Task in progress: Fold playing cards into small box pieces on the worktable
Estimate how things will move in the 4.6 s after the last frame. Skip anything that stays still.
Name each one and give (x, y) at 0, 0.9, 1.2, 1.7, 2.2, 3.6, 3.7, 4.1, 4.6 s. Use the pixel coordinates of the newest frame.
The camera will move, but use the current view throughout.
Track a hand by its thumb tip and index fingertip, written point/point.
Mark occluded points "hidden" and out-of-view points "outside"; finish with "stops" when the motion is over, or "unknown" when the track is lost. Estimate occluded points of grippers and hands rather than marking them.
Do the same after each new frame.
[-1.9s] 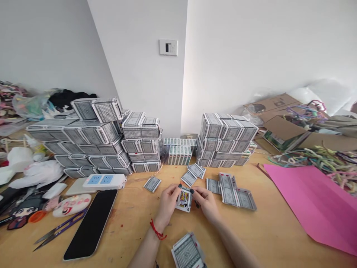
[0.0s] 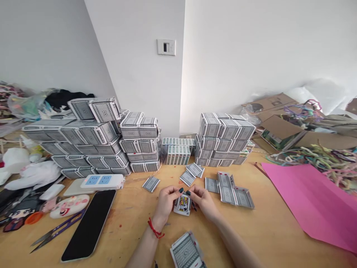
pair of folded playing cards: (182, 204) (186, 196) (185, 201) (185, 201) (185, 201) (186, 194) (185, 193) (184, 187) (185, 195)
right hand: (189, 192)/(190, 198) (189, 191)/(185, 191) (186, 194)/(184, 198) (188, 197)/(182, 196) (190, 199)/(181, 196) (192, 188)/(187, 189) (191, 190)/(186, 189) (194, 186)/(187, 187) (190, 194)/(184, 194)

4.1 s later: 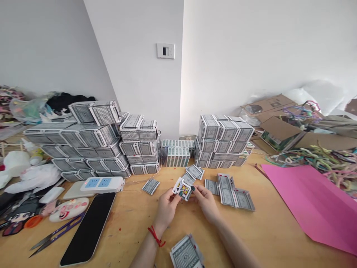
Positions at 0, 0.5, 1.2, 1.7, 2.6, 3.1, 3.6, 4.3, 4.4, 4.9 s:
pair of folded playing cards: (184, 189) (184, 198) (185, 197) (185, 195) (187, 195) (184, 192) (185, 194) (185, 202) (185, 203) (187, 194)
left hand: (181, 194)/(182, 195) (181, 195)/(183, 195) (176, 199)/(185, 190) (179, 195)/(183, 194) (178, 196)/(183, 189) (176, 193)/(179, 186) (181, 194)/(181, 192) (178, 192)/(179, 191) (179, 193)/(181, 192) (178, 189)/(182, 187)
right hand: (194, 188)/(187, 189) (190, 196)/(184, 197) (194, 196)/(188, 193) (193, 195)/(188, 193) (195, 191)/(191, 190) (193, 191)/(189, 183) (192, 191)/(190, 187) (188, 193)/(187, 196) (187, 195)/(185, 197) (194, 189)/(191, 192)

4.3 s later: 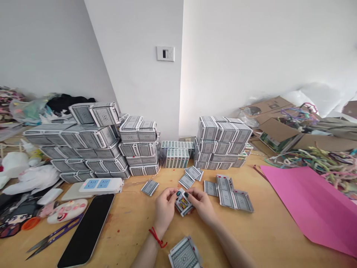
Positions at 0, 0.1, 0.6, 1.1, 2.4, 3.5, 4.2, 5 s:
pair of folded playing cards: (184, 203) (183, 204) (186, 196) (183, 198) (184, 204) (178, 204) (179, 206) (185, 202)
left hand: (177, 193)/(178, 192) (178, 195)/(180, 193) (177, 190)/(181, 189) (179, 193)/(181, 190) (178, 197)/(181, 197) (181, 197)/(183, 192) stops
right hand: (187, 195)/(186, 197) (186, 196)/(184, 198) (193, 191)/(190, 193) (190, 193)/(190, 196) (188, 196)/(189, 195) (181, 201)/(182, 203) (183, 201)/(184, 203) (187, 196)/(184, 197)

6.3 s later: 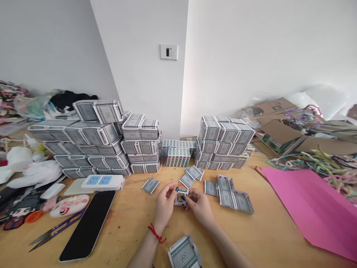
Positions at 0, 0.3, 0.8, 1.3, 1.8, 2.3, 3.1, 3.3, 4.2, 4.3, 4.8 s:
pair of folded playing cards: (181, 197) (184, 196) (186, 196) (188, 196) (189, 192) (191, 193) (187, 194) stops
left hand: (176, 190)/(178, 184) (179, 194)/(183, 190) (178, 193)/(184, 188) (180, 190)/(184, 188) (172, 188)/(174, 185) (188, 202)/(190, 193) (186, 205)/(184, 184) (181, 206)/(185, 185) (180, 201)/(185, 182) (180, 202)/(185, 183) (184, 201)/(185, 183)
right hand: (184, 196)/(184, 195) (188, 195)/(185, 188) (192, 190)/(185, 190) (192, 188)/(181, 193) (195, 188)/(187, 191) (197, 187)/(196, 188) (192, 191)/(193, 188) (190, 192)/(190, 183) (185, 195)/(186, 184) (185, 196)/(185, 185) (186, 197)/(184, 187)

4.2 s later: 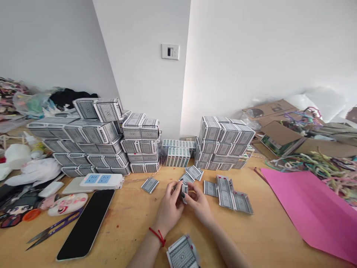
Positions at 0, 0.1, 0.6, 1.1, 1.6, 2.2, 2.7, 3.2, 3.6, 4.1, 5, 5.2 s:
pair of folded playing cards: (184, 192) (184, 192) (184, 193) (187, 198) (190, 202) (191, 197) (190, 193) (188, 196) (186, 192) (188, 194) stops
left hand: (179, 201)/(184, 182) (179, 201)/(184, 183) (183, 201)/(185, 183) (189, 208)/(188, 186) (189, 212)/(192, 190) (188, 211)/(190, 188) (188, 204)/(186, 184) (182, 192)/(186, 193) (184, 196)/(184, 189) (189, 204)/(187, 187) (185, 205)/(186, 188) (184, 206)/(187, 189)
right hand: (185, 195)/(186, 184) (184, 196)/(185, 185) (185, 197)/(184, 186) (188, 196)/(182, 193) (188, 198)/(184, 193) (187, 202)/(184, 196) (188, 200)/(183, 193) (183, 206)/(186, 186) (189, 196)/(191, 181) (193, 198)/(192, 180) (191, 190)/(189, 201) (191, 191)/(190, 202)

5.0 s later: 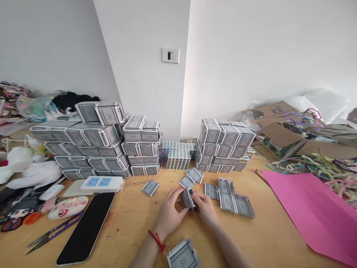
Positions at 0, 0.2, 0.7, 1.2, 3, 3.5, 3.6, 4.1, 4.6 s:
pair of folded playing cards: (187, 199) (188, 199) (184, 194) (185, 195) (184, 195) (184, 195) (184, 194) (184, 192) (183, 200)
left hand: (186, 208)/(187, 191) (185, 209)/(187, 191) (181, 203)/(183, 187) (181, 203)/(183, 187) (179, 203)/(184, 187) (180, 203)/(185, 187) (181, 202)/(183, 186) (181, 196)/(180, 183) (183, 197)/(184, 202)
right hand: (192, 192)/(190, 204) (191, 193)/(191, 205) (190, 195)/(186, 203) (189, 197)/(183, 199) unknown

